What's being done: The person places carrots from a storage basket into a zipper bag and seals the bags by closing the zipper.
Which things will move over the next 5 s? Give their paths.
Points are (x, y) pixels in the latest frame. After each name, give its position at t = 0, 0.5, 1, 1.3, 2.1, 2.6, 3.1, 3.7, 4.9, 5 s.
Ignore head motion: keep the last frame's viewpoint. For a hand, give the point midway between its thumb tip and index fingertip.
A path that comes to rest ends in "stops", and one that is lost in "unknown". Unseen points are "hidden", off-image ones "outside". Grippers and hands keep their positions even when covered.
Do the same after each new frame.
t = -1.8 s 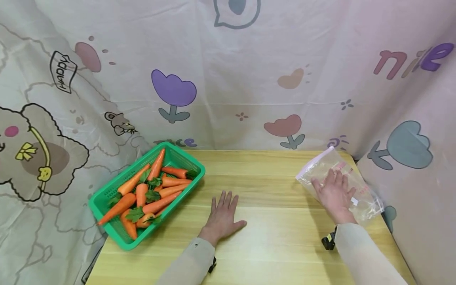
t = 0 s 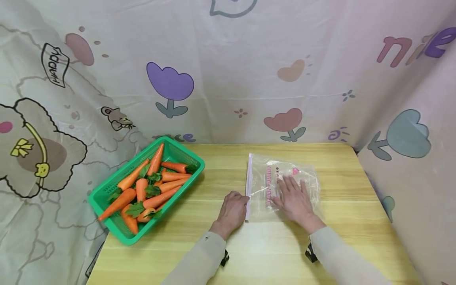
clear plastic zipper bag: (282, 188) (280, 195) (280, 194) (281, 194) (279, 189) (272, 181) (276, 185) (279, 188) stops
left hand: (244, 202) (236, 204) (235, 202) (235, 202) (241, 193) (229, 192) (232, 189) (239, 192) (235, 191) (234, 191)
right hand: (271, 190) (266, 195) (247, 196) (245, 196) (256, 184) (271, 175) (267, 180) (262, 182) (268, 185) (267, 186)

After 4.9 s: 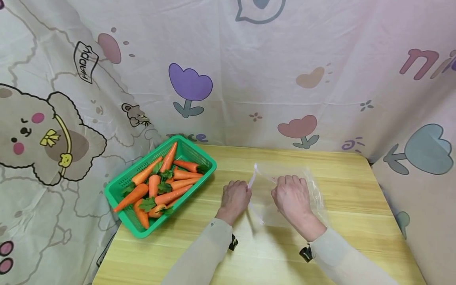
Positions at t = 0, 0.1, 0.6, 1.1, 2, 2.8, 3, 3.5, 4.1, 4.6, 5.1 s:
clear plastic zipper bag: (288, 196) (288, 197) (291, 196) (294, 197) (300, 198) (301, 199) (302, 200) (302, 199) (304, 199) (305, 197) (300, 191)
orange carrot with green leaves: (172, 195) (172, 195) (172, 195) (172, 195) (175, 194) (180, 178) (183, 175) (183, 174) (178, 169) (180, 161) (212, 161)
left hand: (245, 194) (244, 194) (246, 193) (202, 186) (165, 197) (169, 179) (171, 176) (162, 177) (157, 171) (157, 164) (190, 164)
right hand: (279, 191) (278, 192) (278, 189) (282, 188) (285, 190) (284, 193) (285, 193) (286, 193) (287, 192) (290, 189) (290, 183)

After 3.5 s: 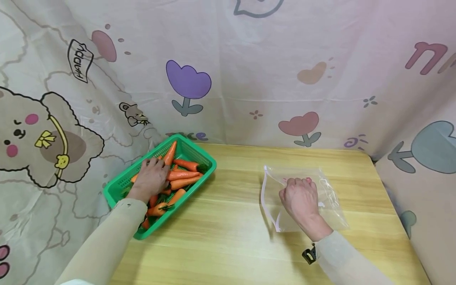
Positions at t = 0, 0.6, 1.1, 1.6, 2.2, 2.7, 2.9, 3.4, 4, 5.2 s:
clear plastic zipper bag: (304, 199) (305, 199) (307, 197) (302, 191) (294, 189) (292, 190) (293, 188) (293, 190) (289, 188) (291, 193)
orange carrot with green leaves: (182, 174) (177, 169) (179, 161) (211, 162) (254, 181) (262, 182) (267, 181) (268, 183) (271, 184) (274, 193)
left hand: (161, 177) (155, 171) (155, 164) (188, 165) (232, 184) (243, 185) (246, 185) (249, 185) (256, 185) (247, 182)
right hand: (287, 193) (288, 192) (291, 189) (291, 183) (284, 180) (281, 181) (280, 182) stops

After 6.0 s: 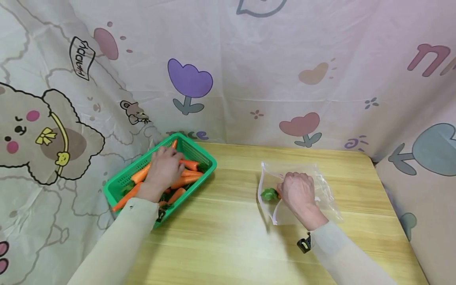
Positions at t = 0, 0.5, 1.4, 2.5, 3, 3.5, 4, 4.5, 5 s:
clear plastic zipper bag: (299, 194) (301, 194) (303, 196) (303, 195) (300, 193) (298, 191) (293, 189) (290, 189) (287, 190)
orange carrot with green leaves: (186, 180) (186, 180) (186, 180) (184, 166) (191, 153) (224, 171) (254, 181) (266, 178) (273, 179)
left hand: (178, 162) (170, 174) (170, 183) (163, 168) (168, 160) (201, 174) (229, 184) (245, 183) (256, 179)

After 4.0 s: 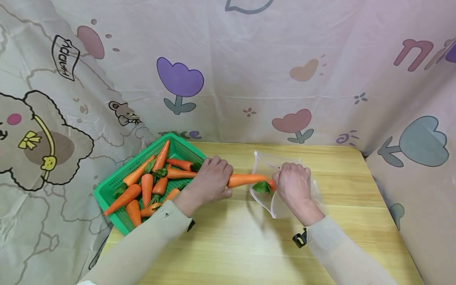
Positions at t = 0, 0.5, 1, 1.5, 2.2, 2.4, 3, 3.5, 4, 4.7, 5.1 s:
clear plastic zipper bag: (286, 186) (284, 186) (281, 187) (284, 183) (291, 188) (293, 187) (296, 187) (295, 186) (296, 189) (297, 192) (293, 193)
orange carrot with green leaves: (247, 179) (260, 175) (267, 176) (271, 178) (274, 183) (277, 181) (280, 180) (280, 180) (279, 183) (277, 185) (277, 187)
left hand: (223, 183) (239, 182) (249, 177) (250, 179) (231, 174) (222, 172) (169, 161) (158, 164) (159, 166) (159, 168) (163, 169)
right hand: (280, 178) (277, 178) (275, 177) (279, 173) (283, 178) (287, 178) (290, 178) (287, 178) (286, 182) (281, 182) (283, 179)

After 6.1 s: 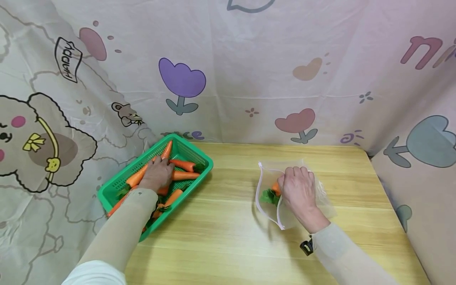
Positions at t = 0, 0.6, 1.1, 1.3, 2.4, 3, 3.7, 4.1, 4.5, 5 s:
clear plastic zipper bag: (296, 194) (296, 194) (296, 194) (296, 194) (287, 187) (278, 193) (273, 194) (274, 194) (278, 197) (285, 199)
orange carrot with green leaves: (278, 188) (278, 187) (279, 187) (279, 186) (277, 182) (268, 186) hidden hidden hidden hidden
orange carrot with green leaves: (185, 176) (185, 176) (181, 172) (179, 171) (231, 171) (258, 172) (262, 179) (264, 183) (268, 188) (275, 187)
left hand: (166, 171) (166, 173) (162, 172) (160, 171) (209, 174) (239, 177) (250, 181) (250, 181) (243, 177) (195, 167)
right hand: (285, 179) (285, 179) (286, 178) (286, 178) (284, 172) (275, 176) (270, 179) (272, 177) (276, 180) (283, 182)

